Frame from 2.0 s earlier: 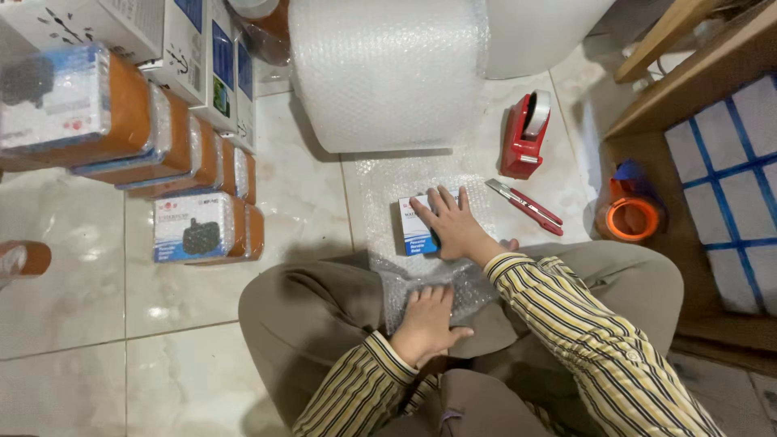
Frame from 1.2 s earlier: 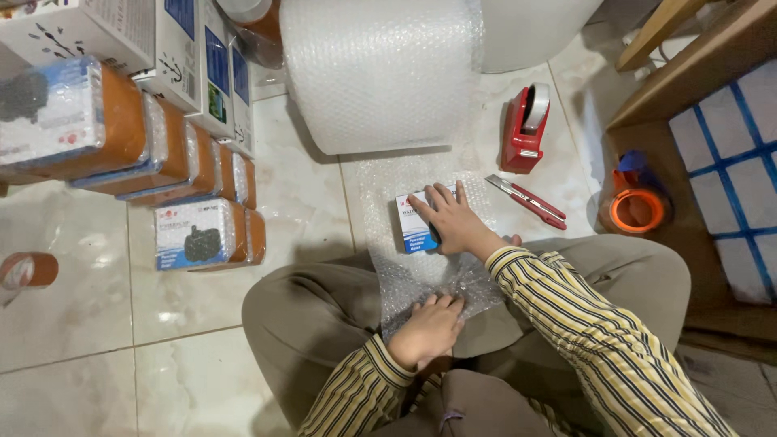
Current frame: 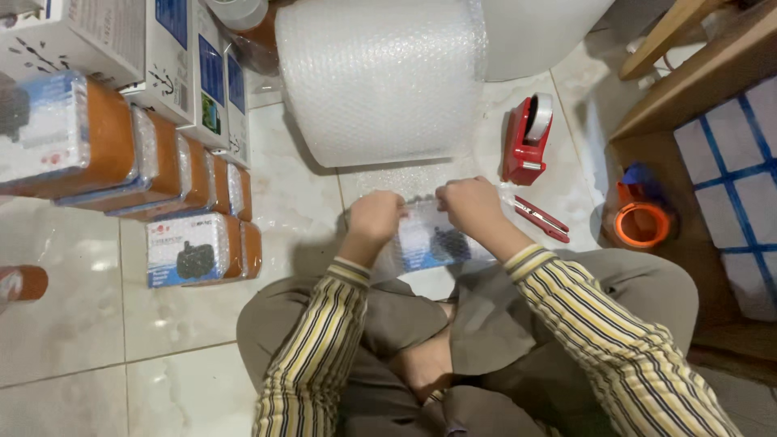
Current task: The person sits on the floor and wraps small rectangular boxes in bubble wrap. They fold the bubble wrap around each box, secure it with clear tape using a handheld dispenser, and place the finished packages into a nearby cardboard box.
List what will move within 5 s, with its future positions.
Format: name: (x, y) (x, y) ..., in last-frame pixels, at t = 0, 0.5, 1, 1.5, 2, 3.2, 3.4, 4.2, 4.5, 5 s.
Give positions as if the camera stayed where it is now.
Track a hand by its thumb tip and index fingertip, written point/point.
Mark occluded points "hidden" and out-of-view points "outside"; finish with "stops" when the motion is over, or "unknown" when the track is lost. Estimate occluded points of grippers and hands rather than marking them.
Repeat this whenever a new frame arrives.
small blue and white pump box: (432, 234) (432, 234) (430, 239) (433, 260) (436, 263) (439, 251) (436, 213) (440, 233) stops
bubble wrap sheet: (430, 232) (426, 232) (435, 235) (442, 250) (445, 246) (446, 233) (429, 216) (431, 235) stops
left hand: (408, 213)/(403, 216) (413, 199)/(412, 206) (404, 213)/(405, 215) (380, 199)/(383, 181) (445, 199)/(452, 197) (429, 204)/(429, 205) (435, 191)/(428, 195) (434, 239)/(440, 232) (358, 238)/(368, 241) (444, 244)/(441, 218)
right hand: (448, 207)/(439, 201) (439, 205)/(438, 198) (411, 228)/(414, 209) (415, 247)/(419, 232) (413, 249)/(422, 234) (408, 239)/(420, 217) (417, 234)/(424, 219) (442, 234)/(445, 229) (445, 232)/(449, 235) (454, 224)/(452, 217)

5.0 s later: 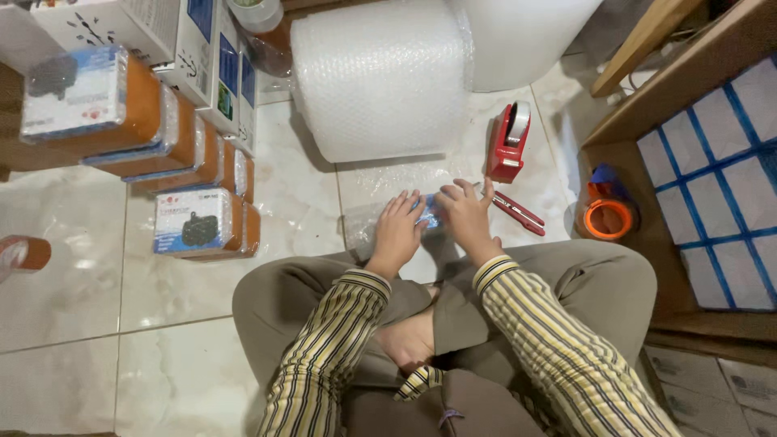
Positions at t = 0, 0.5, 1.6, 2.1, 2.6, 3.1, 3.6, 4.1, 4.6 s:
small blue and white pump box: (425, 212) (424, 210) (419, 210) (418, 209) (417, 213) (412, 213) (421, 208) (403, 215) (412, 226)
bubble wrap sheet: (415, 217) (418, 216) (416, 214) (416, 213) (409, 218) (410, 215) (399, 209) (398, 200) (411, 221)
left hand: (427, 223)/(426, 200) (423, 215)/(425, 203) (407, 223)/(423, 214) (408, 220)/(423, 213) (409, 225)/(423, 217) (410, 220)/(401, 217) (320, 230)/(306, 220) (405, 219)/(369, 207) (409, 218)/(401, 220)
right hand: (438, 209)/(436, 203) (424, 250)/(418, 219) (517, 160)/(520, 157) (504, 170)/(509, 173) (440, 190)/(439, 186) (417, 218)/(431, 217) (395, 234)/(409, 170) (415, 200)/(429, 180) (423, 213)/(429, 219)

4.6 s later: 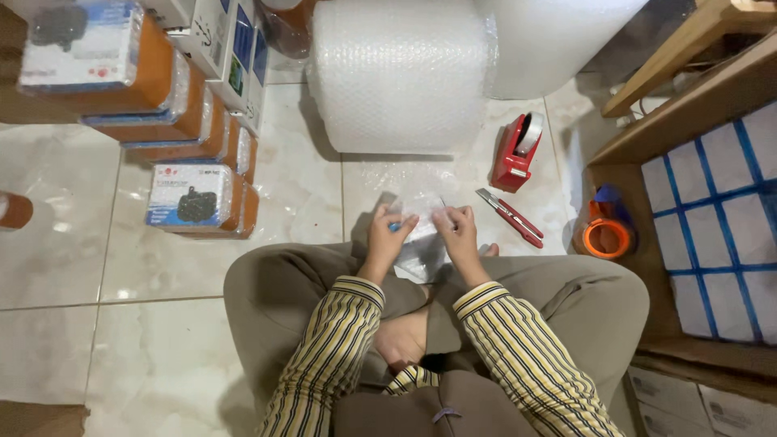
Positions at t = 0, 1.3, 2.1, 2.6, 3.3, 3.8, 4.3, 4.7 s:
bubble wrap sheet: (420, 221) (421, 244) (426, 242) (421, 236) stops
left hand: (418, 218)/(410, 219) (427, 238)/(431, 222) (431, 250)/(425, 212) (432, 251)/(434, 236) (427, 249)/(437, 242) (424, 250)/(435, 251) (435, 247)/(431, 243) (440, 241)/(432, 233)
right hand: (433, 215)/(438, 221) (425, 236)/(426, 231) (435, 241)/(434, 237) (521, 169)/(528, 169) (486, 188)/(484, 190) (437, 232)/(439, 243) (434, 244)/(453, 250) (436, 247)/(457, 247)

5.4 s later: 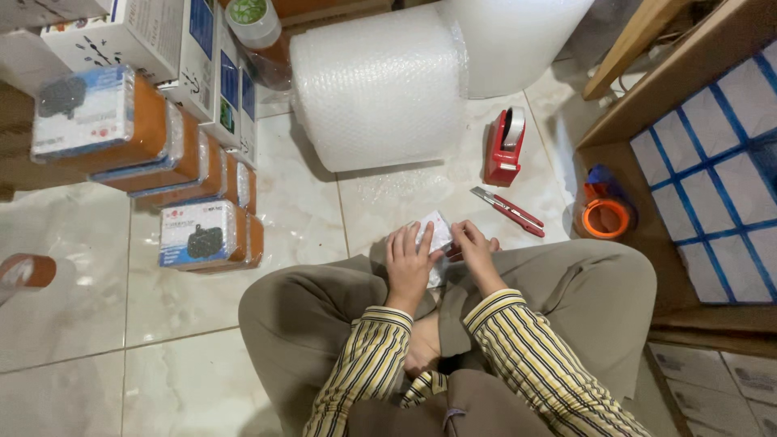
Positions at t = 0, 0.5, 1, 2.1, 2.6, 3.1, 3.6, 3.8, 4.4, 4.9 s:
small blue and white pump box: (424, 239) (425, 241) (430, 237) (433, 233) (410, 218) (411, 222) (415, 235) (419, 233) (416, 238) (417, 240)
bubble wrap sheet: (424, 243) (425, 247) (435, 236) (439, 234) (410, 211) (409, 215) (415, 231) (419, 231) (416, 235) (417, 239)
left hand: (445, 252)/(432, 224) (384, 234)/(383, 243) (438, 265)/(394, 212) (422, 257)/(401, 234) (417, 238)/(380, 224) (413, 232)/(395, 213) (413, 226)/(406, 226) (415, 228)/(409, 214) (408, 219)/(411, 207) (414, 224)/(422, 220)
right hand: (452, 224)/(451, 235) (467, 213)/(459, 226) (469, 225)/(468, 192) (471, 198)/(476, 187) (457, 201)/(466, 186) (433, 229)/(433, 201) (428, 218)/(428, 205) (430, 218)/(459, 206) (427, 221)/(420, 214) (424, 227)/(421, 216)

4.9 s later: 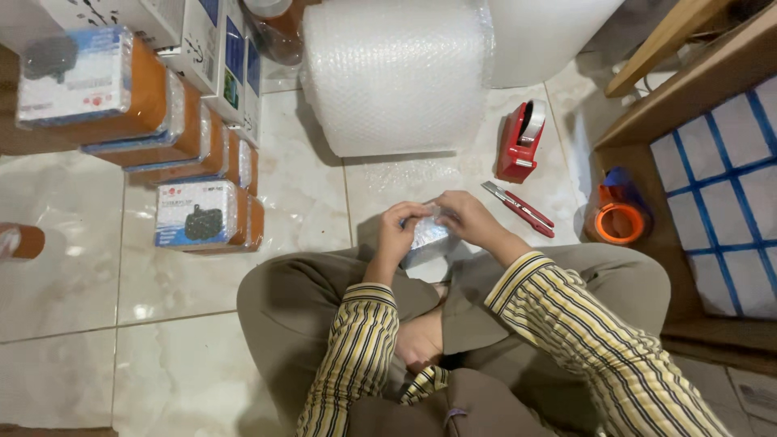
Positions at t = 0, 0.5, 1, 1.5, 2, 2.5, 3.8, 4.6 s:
small blue and white pump box: (425, 233) (428, 228) (426, 232) (426, 230) (423, 230) (426, 227) (430, 242) (397, 231)
bubble wrap sheet: (425, 232) (428, 228) (426, 232) (426, 230) (423, 230) (426, 227) (430, 242) (397, 231)
orange and blue handheld tape dispenser: (618, 212) (618, 212) (618, 212) (618, 212) (618, 212) (618, 212) (484, 252) (440, 237)
left hand: (423, 217)/(432, 213) (430, 236)/(436, 221) (425, 246)/(440, 241) (426, 246)/(441, 238) (423, 244)/(437, 244) (431, 237)/(421, 220) (439, 262)/(440, 216) (412, 261)/(413, 210)
right hand: (433, 220)/(430, 208) (449, 207)/(442, 191) (521, 155)/(523, 158) (508, 171)/(508, 175) (428, 224)/(431, 233) (445, 243)/(451, 228) (483, 263)/(467, 233) (444, 263)/(428, 217)

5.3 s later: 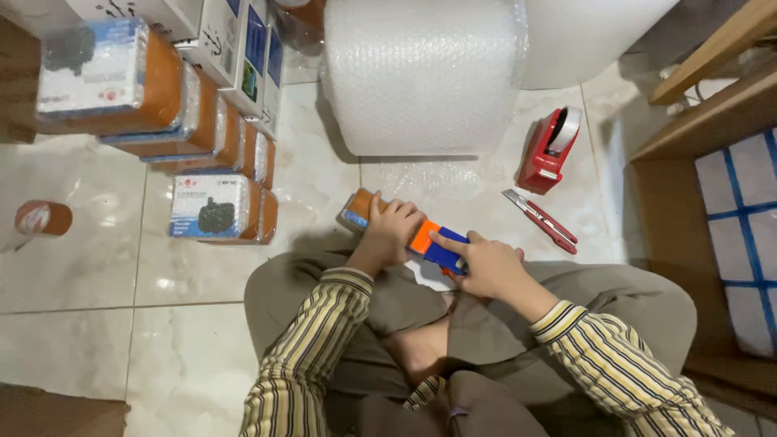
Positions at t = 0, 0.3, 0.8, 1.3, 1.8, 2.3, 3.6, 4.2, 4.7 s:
small blue and white pump box: (376, 220) (400, 224) (400, 221) (386, 212) (392, 215) (401, 219) (423, 215) (367, 234) (181, 209)
bubble wrap sheet: (376, 220) (400, 224) (400, 221) (386, 212) (392, 215) (401, 219) (423, 215) (367, 234) (181, 209)
orange and blue handheld tape dispenser: (444, 251) (447, 244) (444, 242) (450, 244) (474, 257) (452, 251) (634, 287) stops
left hand: (409, 255)/(421, 220) (404, 246)/(411, 201) (417, 254)/(426, 204) (416, 259)/(431, 205) (384, 225)/(390, 181) (400, 239)/(429, 202) (385, 203)/(384, 184) (380, 259)/(310, 260) (170, 221)/(162, 223)
right hand: (453, 280)/(434, 235) (463, 274)/(444, 227) (455, 271)/(438, 220) (456, 272)/(439, 229) (487, 278)/(464, 238) (459, 272)/(443, 232) (555, 200)/(546, 165) (394, 254)/(419, 220) (382, 279)/(377, 245)

